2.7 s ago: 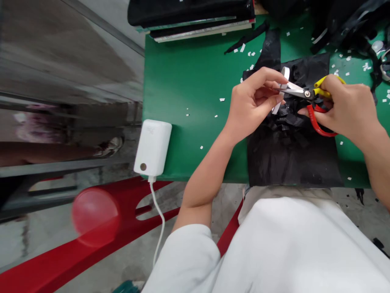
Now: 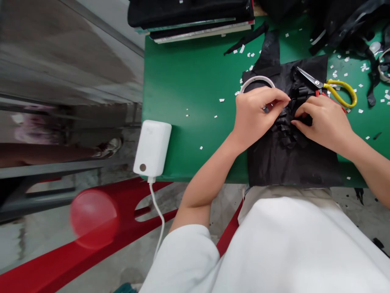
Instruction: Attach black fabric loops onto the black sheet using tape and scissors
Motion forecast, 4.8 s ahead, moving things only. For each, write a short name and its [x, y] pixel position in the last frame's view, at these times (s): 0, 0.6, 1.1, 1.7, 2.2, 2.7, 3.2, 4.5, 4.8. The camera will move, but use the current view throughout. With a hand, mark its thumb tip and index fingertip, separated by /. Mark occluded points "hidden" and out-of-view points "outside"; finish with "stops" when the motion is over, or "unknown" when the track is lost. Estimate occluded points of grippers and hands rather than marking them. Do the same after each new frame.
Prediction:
left hand: [285, 100]/[288, 104] [296, 106]/[296, 106] [298, 103]/[290, 104] [298, 103]/[288, 104] [301, 103]/[291, 110] [307, 112]/[294, 120] [304, 111]/[294, 120] [306, 114]/[296, 122] [305, 112]/[297, 116]
right hand: [295, 121]/[295, 119] [298, 106]/[305, 110] [297, 110]/[295, 109] [299, 109]/[288, 109] [300, 112]/[291, 111] [303, 105]/[304, 116] [301, 112]/[301, 109] [302, 114]/[302, 116] [302, 113]/[309, 122]

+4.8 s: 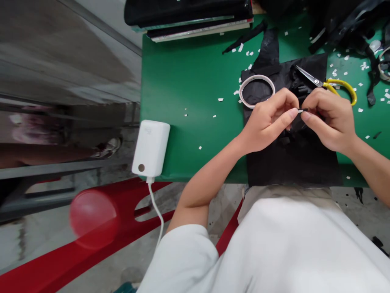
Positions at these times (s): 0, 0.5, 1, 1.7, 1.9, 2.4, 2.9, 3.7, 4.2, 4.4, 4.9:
left hand: [304, 111]/[296, 115] [299, 112]/[297, 116] [298, 115]/[298, 118] [295, 111]/[295, 117] [287, 100]/[286, 110] [291, 110]/[296, 107] [293, 118]/[304, 115] [302, 108]/[290, 119] [297, 110]/[289, 120] [295, 112]/[289, 121] [298, 115]/[293, 123]
right hand: [301, 113]/[309, 121] [302, 114]/[303, 121] [302, 115]/[301, 122] [303, 113]/[303, 122] [303, 108]/[307, 119] [302, 99]/[303, 109] [302, 100]/[301, 108] [299, 107]/[298, 112] [298, 111]/[296, 116] [297, 113]/[299, 119] [304, 108]/[307, 121]

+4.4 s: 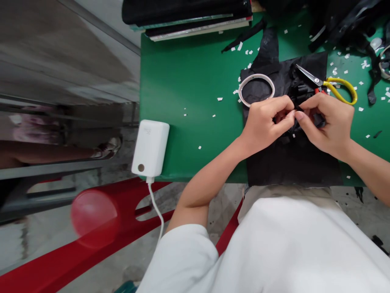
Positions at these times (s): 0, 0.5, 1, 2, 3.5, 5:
small black fabric strip: [297, 110] [300, 113] [302, 98] hidden hidden hidden
small black fabric strip: hidden hidden hidden hidden [274, 95] [286, 100]
left hand: [295, 112]/[288, 121] [298, 114]/[292, 123] [289, 92]/[281, 103] [277, 92]/[271, 98] [276, 98]/[273, 94] [289, 108]/[282, 98]
right hand: [297, 113]/[299, 119] [304, 108]/[307, 121] [307, 94]/[303, 101] [298, 128]/[292, 124] [299, 126]/[298, 130] [290, 123]/[292, 125]

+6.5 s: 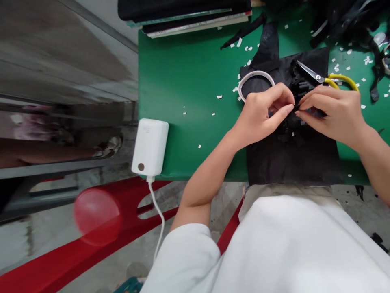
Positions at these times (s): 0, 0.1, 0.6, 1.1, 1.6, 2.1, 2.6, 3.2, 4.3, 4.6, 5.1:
small black fabric strip: [296, 107] [294, 107] [275, 94] [278, 97] [288, 102] [284, 100] [277, 96] [297, 112] [304, 105] [303, 110] [292, 94]
left hand: [295, 108]/[293, 107] [298, 113]/[294, 108] [282, 96]/[279, 91] [285, 101]/[283, 97] [292, 107]/[293, 102] [287, 105]/[285, 106] [282, 98]/[279, 98] [300, 114]/[293, 113] [293, 106]/[301, 87] [303, 119]/[319, 97] [303, 97]/[305, 106]
right hand: [298, 111]/[301, 115] [298, 110]/[302, 116] [299, 108]/[293, 107] [290, 116]/[287, 117] [299, 107]/[298, 112] [299, 107]/[294, 111] [300, 119]/[298, 123] [303, 115]/[299, 119] [306, 104]/[304, 104] [298, 105]/[303, 107] [292, 110]/[298, 114]

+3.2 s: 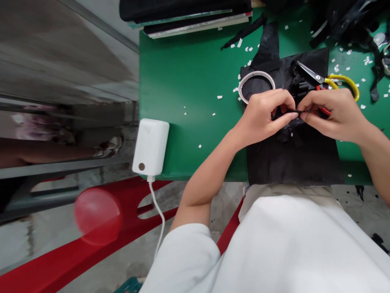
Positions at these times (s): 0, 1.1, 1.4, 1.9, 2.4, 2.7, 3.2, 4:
scissors with yellow and red handles: [325, 81] [325, 81] [325, 81] [325, 81] [326, 81] [325, 82] [333, 70] [313, 91]
white tape roll: [257, 88] [257, 88] [257, 88] [257, 88] [257, 88] [258, 83] [263, 70] [272, 70]
small black fabric strip: [297, 112] [304, 105] [303, 110] [292, 94] [272, 95] hidden hidden hidden
left hand: [299, 114]/[293, 113] [293, 106]/[301, 88] [303, 119]/[319, 97] [303, 96]/[304, 106] [270, 94]/[273, 96] [265, 100]/[274, 95] [263, 81]/[270, 75] [274, 74]/[272, 75]
right hand: [302, 115]/[299, 119] [306, 104]/[304, 104] [297, 105]/[303, 107] [292, 110]/[298, 114] [325, 89]/[323, 79] [323, 95]/[330, 81] [331, 84]/[339, 71] [295, 106]/[316, 82]

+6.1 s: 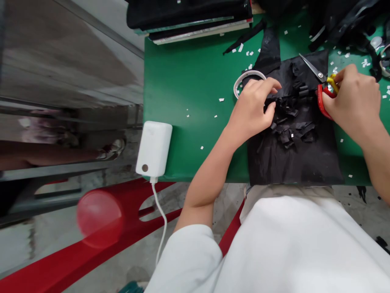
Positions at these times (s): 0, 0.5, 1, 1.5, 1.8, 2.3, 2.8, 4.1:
scissors with yellow and red handles: [325, 81] [318, 86] stops
small black fabric strip: hidden hidden hidden [298, 105] [296, 104] [296, 104] [297, 108] [299, 122]
left hand: [275, 103]/[281, 93] [277, 94]/[279, 84] [303, 109]/[298, 97] [300, 111]/[296, 93] [302, 112]/[297, 99] [299, 99]/[294, 100] [301, 104]/[295, 104] [310, 131]/[294, 120]
right hand: [323, 96]/[336, 81] [316, 94]/[328, 81] [291, 114]/[295, 112] [293, 110]/[301, 113] [294, 111]/[297, 110] [297, 106]/[299, 109] [298, 112]/[298, 114] [296, 126]/[297, 123]

